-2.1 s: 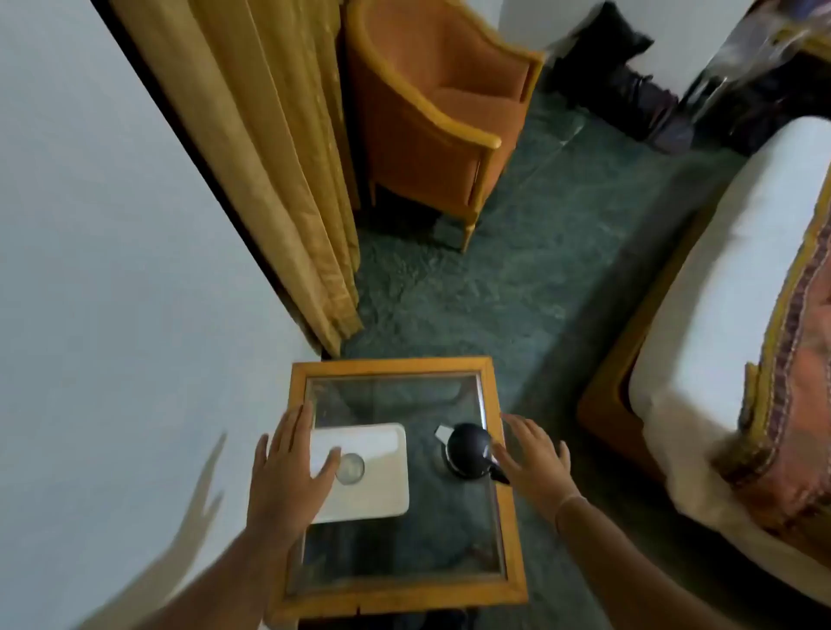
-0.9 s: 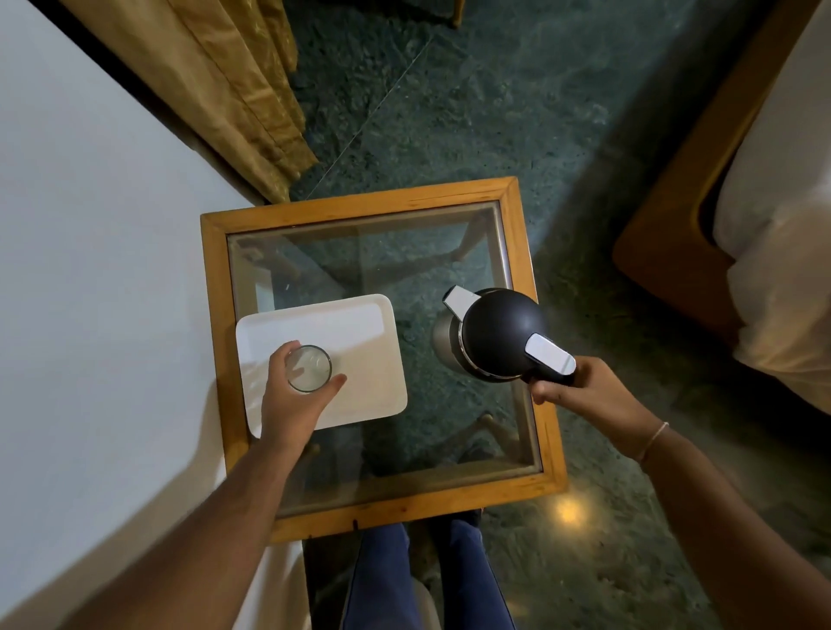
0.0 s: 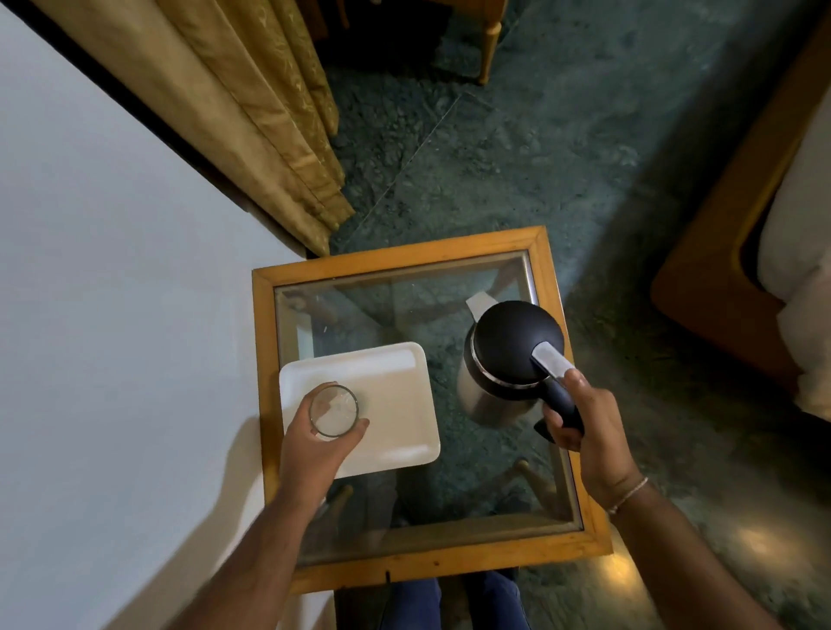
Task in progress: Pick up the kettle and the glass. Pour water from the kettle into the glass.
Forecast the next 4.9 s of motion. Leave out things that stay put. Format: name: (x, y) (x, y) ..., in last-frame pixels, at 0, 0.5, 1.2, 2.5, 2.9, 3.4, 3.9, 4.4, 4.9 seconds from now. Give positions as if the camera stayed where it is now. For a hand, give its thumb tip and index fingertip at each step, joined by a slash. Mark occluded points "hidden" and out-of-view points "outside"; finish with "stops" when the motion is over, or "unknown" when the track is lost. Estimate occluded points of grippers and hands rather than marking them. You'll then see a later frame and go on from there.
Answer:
steel kettle with black lid: (510, 361) (589, 307) hidden hidden hidden hidden hidden hidden hidden
clear drinking glass: (334, 410) (253, 417) hidden hidden hidden hidden hidden hidden hidden
left hand: (365, 419)/(328, 386) (347, 433)/(288, 358) unknown
right hand: (564, 374)/(544, 416) (738, 313)/(693, 425) unknown

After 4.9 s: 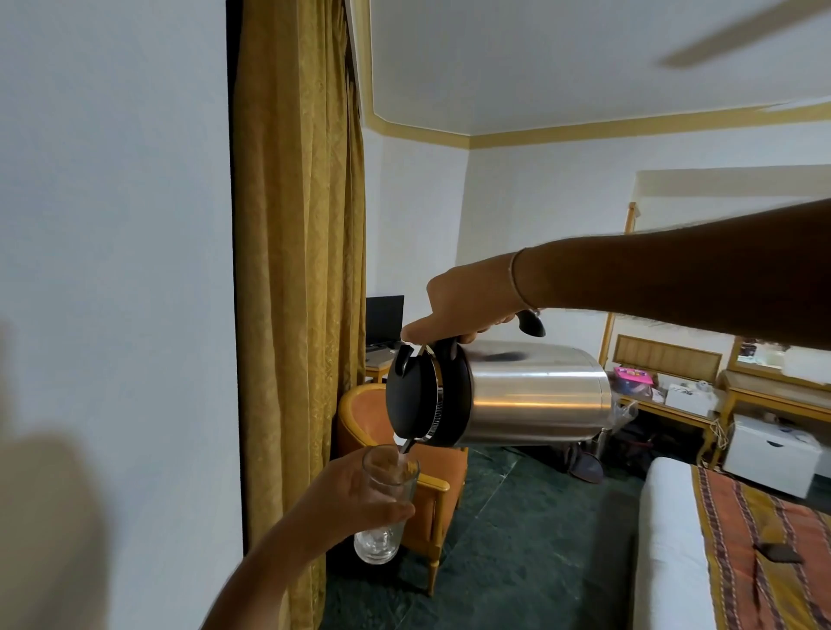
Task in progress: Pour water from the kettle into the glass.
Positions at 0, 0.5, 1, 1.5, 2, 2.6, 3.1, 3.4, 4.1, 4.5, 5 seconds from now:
steel kettle with black lid: (497, 394) (488, 393) (483, 395) (485, 401) (485, 396) (484, 376) (476, 372) (473, 373) (467, 376) (472, 384) (474, 406)
clear drinking glass: (383, 505) (385, 506) (380, 503) (382, 500) (393, 485) (393, 479) (387, 485) (386, 486) (390, 483) stops
left hand: (418, 507)/(409, 463) (410, 513)/(398, 473) (402, 504)/(395, 461) (410, 500)/(399, 458) (415, 484)/(410, 447) (416, 475)/(410, 441) (412, 486)/(407, 446) (407, 487)/(402, 453) (413, 483)/(409, 448) (415, 478)/(412, 443) (407, 481)/(401, 451)
right hand: (404, 333)/(463, 333) (395, 331)/(460, 335) (392, 327)/(451, 331) (398, 332)/(454, 335) (395, 332)/(450, 336) (393, 316)/(442, 315) (391, 321)/(433, 322) unknown

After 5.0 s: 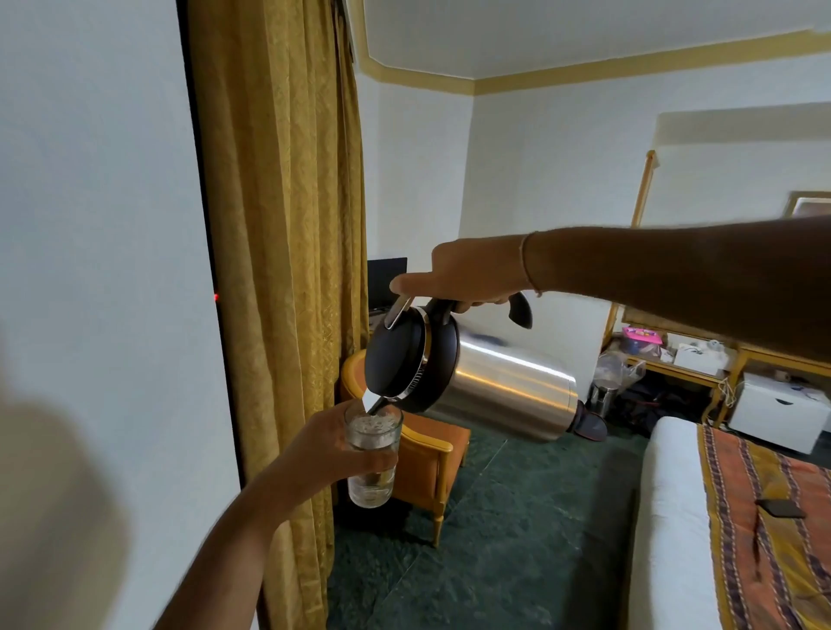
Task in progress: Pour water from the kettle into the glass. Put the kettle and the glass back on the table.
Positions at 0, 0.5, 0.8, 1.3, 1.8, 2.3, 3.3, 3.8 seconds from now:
steel kettle with black lid: (467, 377) (460, 437) (461, 501) outside outside outside outside outside
clear drinking glass: (373, 456) (367, 469) (363, 512) outside outside outside outside outside
left hand: (394, 457)/(387, 425) (391, 477)/(387, 433) (390, 523)/(380, 471) outside/(356, 621) outside outside outside outside
right hand: (386, 284)/(461, 309) (466, 312)/(505, 368) (506, 396)/(515, 447) (485, 581)/outside outside outside outside outside

